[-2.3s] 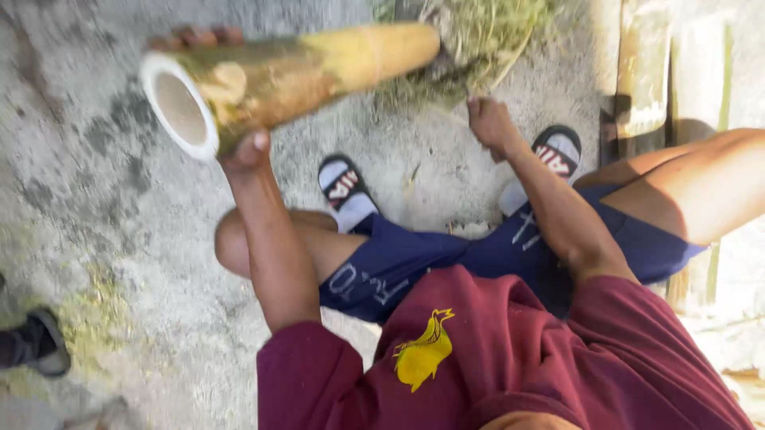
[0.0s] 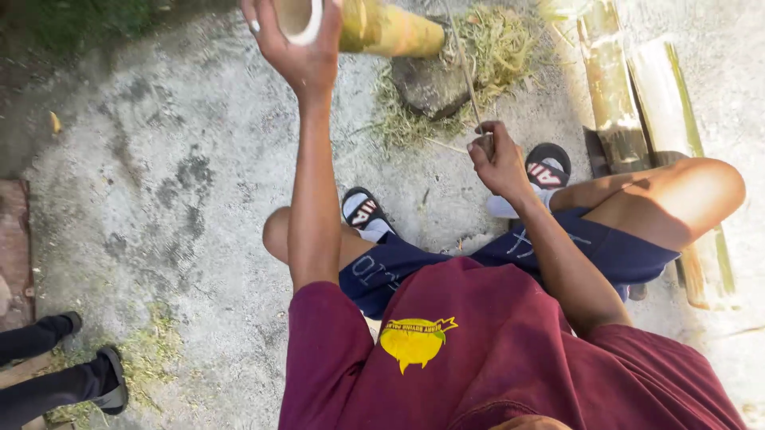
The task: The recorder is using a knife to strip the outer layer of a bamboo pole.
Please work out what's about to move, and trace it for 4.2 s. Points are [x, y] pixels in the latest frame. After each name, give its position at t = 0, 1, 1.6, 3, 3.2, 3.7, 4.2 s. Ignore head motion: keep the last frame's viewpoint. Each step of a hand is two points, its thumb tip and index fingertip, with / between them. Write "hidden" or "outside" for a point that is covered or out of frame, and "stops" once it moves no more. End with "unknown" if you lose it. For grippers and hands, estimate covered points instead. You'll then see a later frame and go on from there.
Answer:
partly scraped bamboo tube: [365, 26] [373, 71] [376, 66] [371, 67] [371, 67] [373, 76] [374, 64]
long steel knife: [469, 81] [388, 79] [407, 73] [399, 58] [390, 94] [414, 81] [390, 77]
left hand: [333, 5]/outside [375, 129]/[304, 77] [363, 110]/[297, 75] [353, 106]/[297, 74] [355, 105]/[297, 74] [351, 112]/[294, 72] [355, 117]/[300, 78]
right hand: [473, 143]/[480, 129] [425, 140]/[430, 135] [431, 120]/[438, 122] [430, 123]/[433, 123] [425, 124]/[428, 123] [438, 119]/[444, 120] [425, 136]/[429, 133]

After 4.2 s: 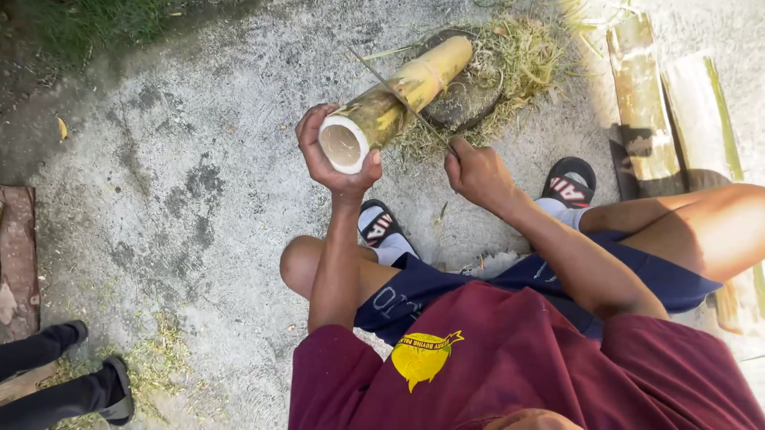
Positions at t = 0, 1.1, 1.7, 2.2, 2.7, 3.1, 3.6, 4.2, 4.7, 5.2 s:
long steel knife: [409, 105] [377, 117] [420, 110] [387, 116] [401, 116] [394, 132] [416, 111] [440, 84] [397, 124] [417, 101]
left hand: [376, 152]/[321, 112] [394, 158]/[329, 122] [388, 157]/[328, 118] [377, 147]/[317, 112] [372, 146]/[316, 107] [385, 159]/[329, 113] [379, 154]/[326, 109] [368, 146]/[312, 107] [366, 149]/[314, 106] [377, 151]/[323, 107]
right hand: [443, 163]/[447, 161] [437, 173]/[440, 164] [453, 152]/[456, 149] [432, 163]/[434, 164] [447, 156]/[452, 167] [437, 171]/[442, 177] [445, 148]/[451, 162] [456, 138]/[458, 158] [444, 153]/[448, 165] [446, 149]/[453, 165]

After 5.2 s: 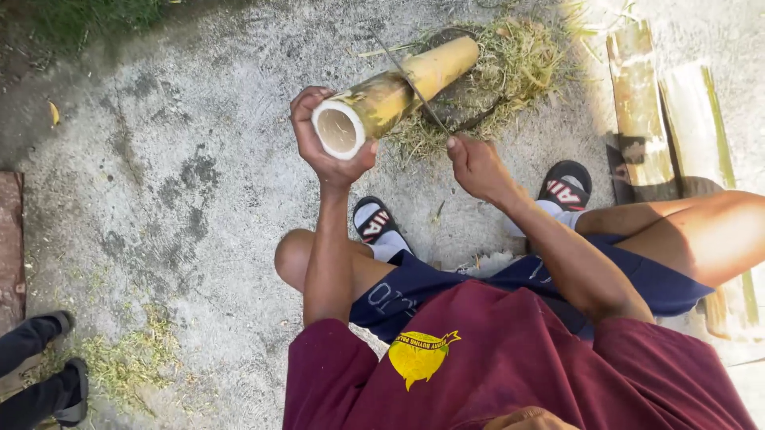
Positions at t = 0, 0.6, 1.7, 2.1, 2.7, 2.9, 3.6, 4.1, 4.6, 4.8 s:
long steel knife: [418, 96] [422, 91] [430, 90] [399, 106] [426, 93] [398, 133] [389, 130] [434, 99] [390, 126] [433, 101]
left hand: [378, 145]/[324, 100] [380, 151]/[332, 104] [379, 156]/[328, 107] [367, 145]/[314, 102] [372, 150]/[319, 105] [375, 151]/[323, 106] [380, 148]/[324, 103] [383, 152]/[331, 105] [386, 163]/[338, 113] [384, 157]/[335, 110]
right hand: [448, 145]/[454, 161] [449, 148]/[455, 165] [454, 147]/[459, 169] [437, 163]/[445, 178] [452, 147]/[455, 165] [444, 159]/[447, 170] [439, 168]/[446, 179] [461, 148]/[467, 170] [442, 174]/[448, 186] [459, 153]/[463, 173]

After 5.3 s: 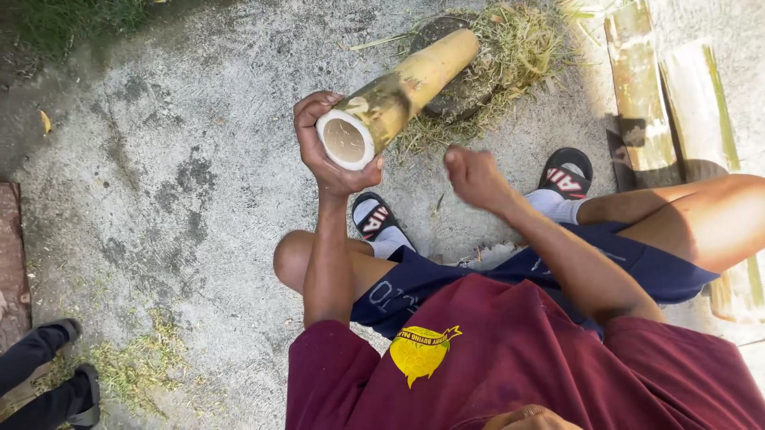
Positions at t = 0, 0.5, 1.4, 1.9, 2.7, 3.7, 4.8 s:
partly scraped bamboo tube: [397, 94] [396, 97] [396, 92] [397, 100] [374, 71] [363, 62] [399, 94]
long steel knife: [412, 107] [407, 116] [414, 106] [427, 108] [478, 130] [480, 136] [387, 116]
left hand: [380, 154]/[327, 106] [377, 160]/[327, 107] [380, 156]/[328, 106] [381, 160]/[330, 110] [333, 103]/[264, 78] [338, 79]/[265, 64] [396, 157]/[319, 103]
right hand: [451, 147]/[458, 168] [449, 160]/[457, 174] [449, 153]/[455, 167] [460, 151]/[466, 169] [480, 176]/[491, 165] [483, 175]/[484, 168] [441, 170]/[438, 174]

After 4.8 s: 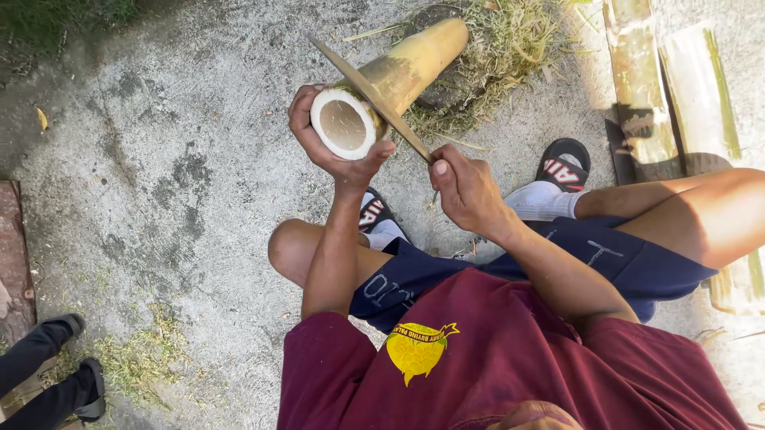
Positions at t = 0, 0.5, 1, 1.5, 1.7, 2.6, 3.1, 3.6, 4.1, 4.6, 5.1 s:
partly scraped bamboo tube: [391, 81] [394, 76] [390, 81] [390, 66] [389, 79] [386, 71] [392, 73] [392, 79] [388, 75] [389, 81] [394, 80]
long steel knife: [380, 105] [368, 112] [391, 93] [411, 61] [380, 110] [390, 84] [368, 111] [408, 80] [410, 71] [397, 90] [391, 105]
left hand: [389, 148]/[309, 93] [371, 141]/[304, 98] [365, 143]/[298, 102] [362, 141]/[298, 100] [356, 136]/[296, 98] [358, 126]/[294, 98] [363, 134]/[302, 99] [362, 134]/[299, 100] [351, 127]/[292, 97] [358, 132]/[297, 98] [363, 139]/[304, 96]
right hand: [435, 160]/[434, 165] [420, 160]/[430, 166] [434, 139]/[443, 153] [441, 121]/[446, 140] [429, 133]/[436, 150] [427, 137]/[435, 152] [425, 148]/[432, 161] [435, 128]/[442, 148] [439, 124]/[446, 148] [436, 135]/[443, 152] [430, 141]/[439, 157]

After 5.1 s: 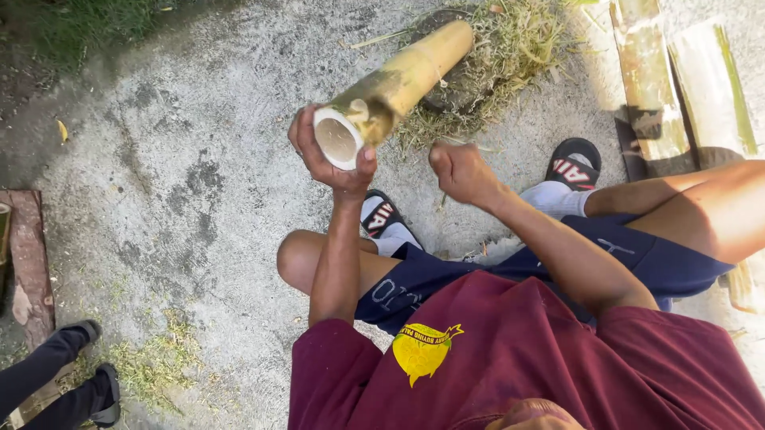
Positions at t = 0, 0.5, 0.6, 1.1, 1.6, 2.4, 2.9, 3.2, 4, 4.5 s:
long steel knife: [392, 113] [388, 101] [381, 124] [404, 98] [405, 83] [400, 102] [377, 120] [362, 134] [422, 90] [400, 106]
left hand: [364, 148]/[306, 107] [364, 144]/[308, 104] [369, 146]/[312, 106] [369, 146]/[312, 106] [369, 144]/[310, 102] [365, 151]/[307, 106] [373, 161]/[316, 116] [363, 152]/[307, 110] [381, 167]/[324, 113] [376, 167]/[322, 111]
right hand: [431, 148]/[441, 164] [432, 151]/[439, 163] [434, 154]/[440, 163] [439, 136]/[448, 156] [438, 138]/[445, 157] [435, 145]/[445, 161] [431, 161]/[442, 172] [423, 162]/[434, 174] [453, 135]/[461, 157] [443, 146]/[453, 167]

